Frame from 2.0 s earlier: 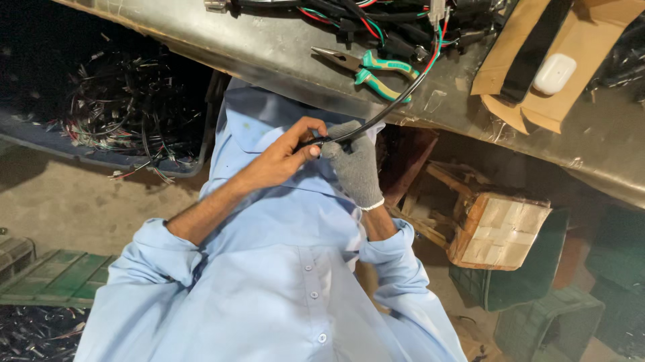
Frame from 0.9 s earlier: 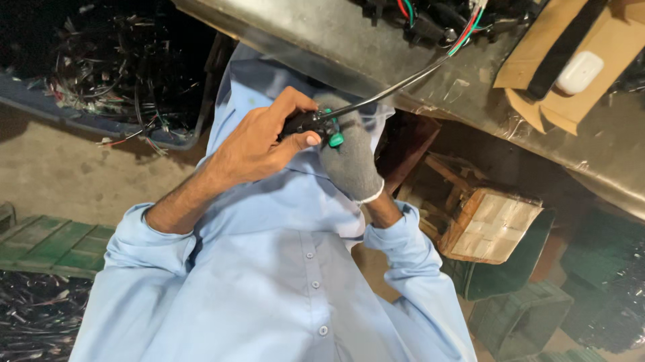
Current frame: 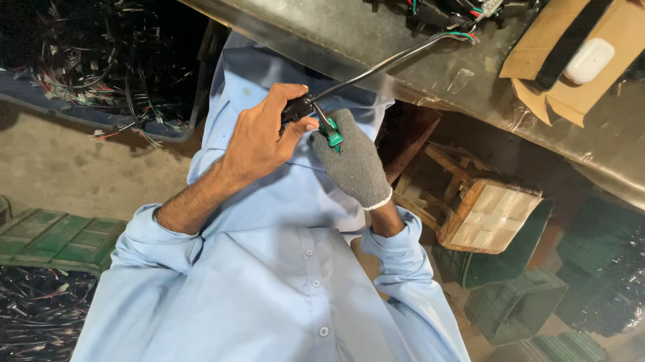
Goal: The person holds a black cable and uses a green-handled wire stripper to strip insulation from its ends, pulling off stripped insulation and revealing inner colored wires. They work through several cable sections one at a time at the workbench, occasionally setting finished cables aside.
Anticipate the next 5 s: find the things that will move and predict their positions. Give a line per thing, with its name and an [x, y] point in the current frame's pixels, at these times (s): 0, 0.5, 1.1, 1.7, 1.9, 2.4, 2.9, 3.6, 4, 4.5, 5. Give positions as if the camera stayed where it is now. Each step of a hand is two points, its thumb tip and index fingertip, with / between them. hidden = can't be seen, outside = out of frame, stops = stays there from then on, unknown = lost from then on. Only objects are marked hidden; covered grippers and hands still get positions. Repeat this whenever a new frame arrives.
green-handled pliers: [329, 129] [325, 120] [318, 103] [330, 113] [321, 112] [366, 35] [372, 28] stops
black cable with connector: [380, 66] [377, 61] [375, 52] [375, 67] [369, 52] hidden hidden hidden hidden hidden hidden
black cable with connector: hidden hidden hidden hidden hidden hidden hidden [345, 101] [324, 69] [419, 109] [413, 107]
left hand: [313, 122]/[298, 90] [312, 108]/[302, 77] [313, 96]/[298, 57] [319, 107]/[307, 76] [315, 105]/[297, 79] outside outside [303, 83]/[278, 68] [198, 32]/outside [318, 124]/[314, 102] [324, 123]/[332, 106]
right hand: [316, 140]/[331, 127] [309, 130]/[324, 121] [302, 107]/[320, 101] [310, 119]/[322, 102] [300, 117]/[311, 101] [337, 52]/[375, 14] [391, 45]/[466, 13] [349, 109]/[350, 97] [339, 106]/[334, 103] [332, 119]/[338, 99] [329, 126]/[342, 111]

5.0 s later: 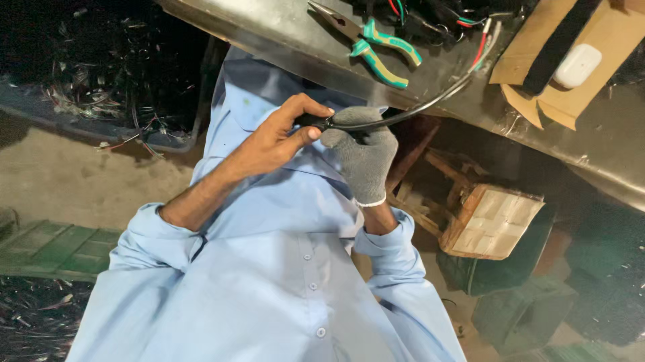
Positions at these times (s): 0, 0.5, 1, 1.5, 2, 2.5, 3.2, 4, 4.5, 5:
green-handled pliers: [364, 40] [364, 40] [364, 35] [322, 137] [330, 132] [320, 141] [318, 121] [307, 125] [370, 42] [374, 44]
black cable with connector: [407, 114] [393, 93] [379, 39] [378, 84] [378, 92] [358, 73] [358, 65] [354, 62] hidden hidden
left hand: [321, 132]/[329, 115] [323, 133]/[335, 112] [301, 79]/[300, 50] [308, 144]/[299, 112] [306, 142]/[303, 118] [303, 134]/[290, 100] [304, 121]/[296, 92] [297, 117]/[277, 102] outside outside
right hand: [326, 134]/[339, 119] [333, 123]/[334, 115] [339, 83]/[385, 40] [300, 142]/[313, 114] [318, 135]/[320, 117] [305, 149]/[320, 138] [302, 124]/[315, 110] [294, 137]/[303, 121] [342, 55]/[373, 35] [413, 88]/[491, 56]

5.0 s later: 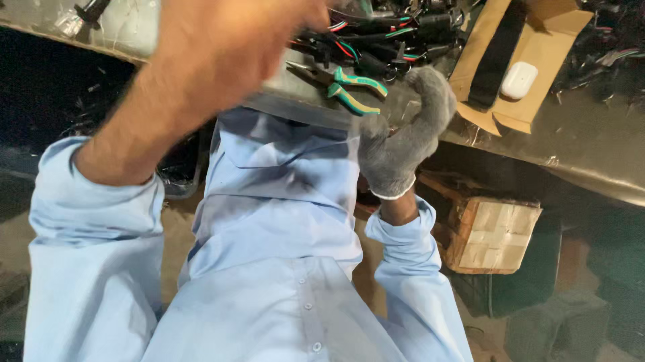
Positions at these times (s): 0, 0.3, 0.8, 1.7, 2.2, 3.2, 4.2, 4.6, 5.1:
green-handled pliers: [336, 83] [336, 83] [336, 83] [336, 83] [336, 83] [321, 155] [311, 170] [307, 166] [302, 156]
black cable with connector: hidden [316, 108] [314, 141] [376, 142] [373, 117] [356, 116] [349, 113] stops
left hand: [291, 27]/[295, 17] [280, 105]/[275, 83] [292, 134]/[275, 122] [297, 162]/[299, 144] [302, 161]/[301, 142] [294, 174]/[284, 144] [294, 162]/[278, 135] [291, 158]/[276, 134] [284, 145]/[279, 123]
right hand: [367, 114]/[427, 82] [358, 125]/[350, 116] [323, 158]/[320, 129] [304, 163]/[316, 142] [312, 152]/[312, 145] [306, 159]/[309, 151] [298, 179]/[312, 169] [296, 176]/[308, 167] [288, 165]/[299, 158]

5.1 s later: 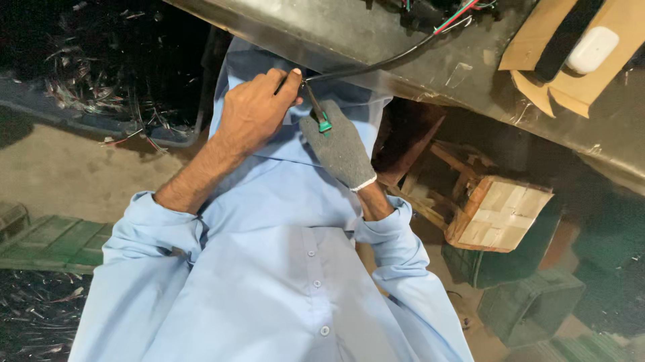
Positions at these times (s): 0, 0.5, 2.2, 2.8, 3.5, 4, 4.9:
green-handled pliers: [321, 116] [319, 106] [367, 32] stops
black cable with connector: hidden hidden outside [338, 108] [386, 75] [424, 100] [397, 77]
left hand: [301, 100]/[298, 73] [305, 106]/[295, 68] outside [298, 81]/[267, 60] [295, 127]/[307, 70] [311, 122]/[309, 107] [319, 127]/[322, 112]
right hand: [302, 124]/[315, 116] [301, 112]/[312, 100] [417, 92]/[447, 72] [348, 116]/[341, 111] [349, 108]/[341, 107] [325, 115]/[330, 97] [326, 120]/[330, 112]

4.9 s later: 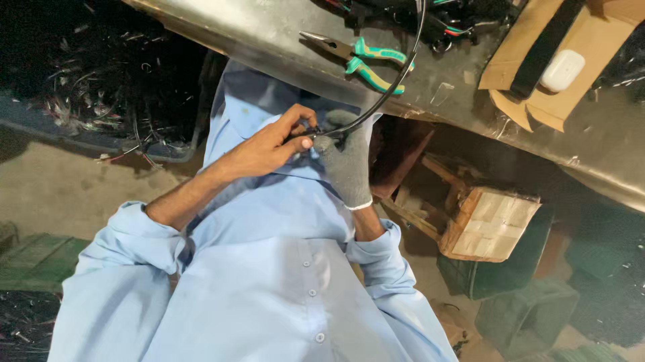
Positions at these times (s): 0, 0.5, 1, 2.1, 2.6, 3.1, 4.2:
green-handled pliers: [356, 56] [356, 56] [325, 140] [334, 131] [326, 136] [323, 127] [372, 62]
black cable with connector: [386, 96] [382, 71] [373, 86] [375, 78] [373, 70] [376, 71] hidden
left hand: [313, 143]/[316, 129] [299, 107]/[306, 96] [309, 142]/[303, 116] [317, 134]/[308, 104] [311, 129]/[303, 98] [314, 124]/[306, 94] [167, 62]/[81, 29]
right hand: [319, 136]/[323, 128] [334, 104]/[349, 84] [308, 142]/[316, 126] [318, 139]/[335, 133] [311, 141]/[327, 132] [306, 132]/[315, 123] [341, 73]/[373, 43]

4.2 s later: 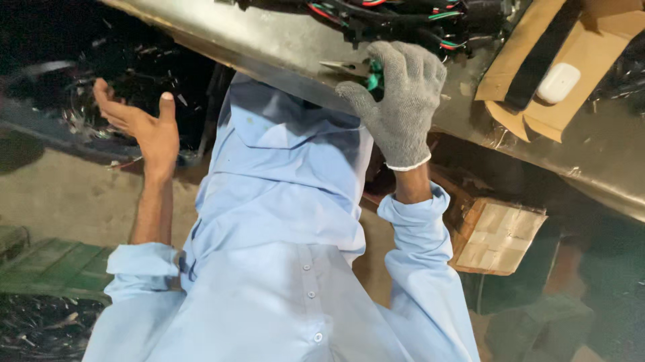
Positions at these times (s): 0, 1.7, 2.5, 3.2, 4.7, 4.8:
green-handled pliers: [371, 74] [373, 74] [373, 74] [373, 74] [372, 74] [367, 113]
black cable with connector: hidden hidden [336, 135] [392, 114] [380, 77] [376, 78]
right hand: [342, 85]/[372, 57] [391, 87]/[428, 59] [339, 148]/[338, 131] [348, 135]/[344, 127] [353, 109]/[386, 77] [359, 104]/[380, 84]

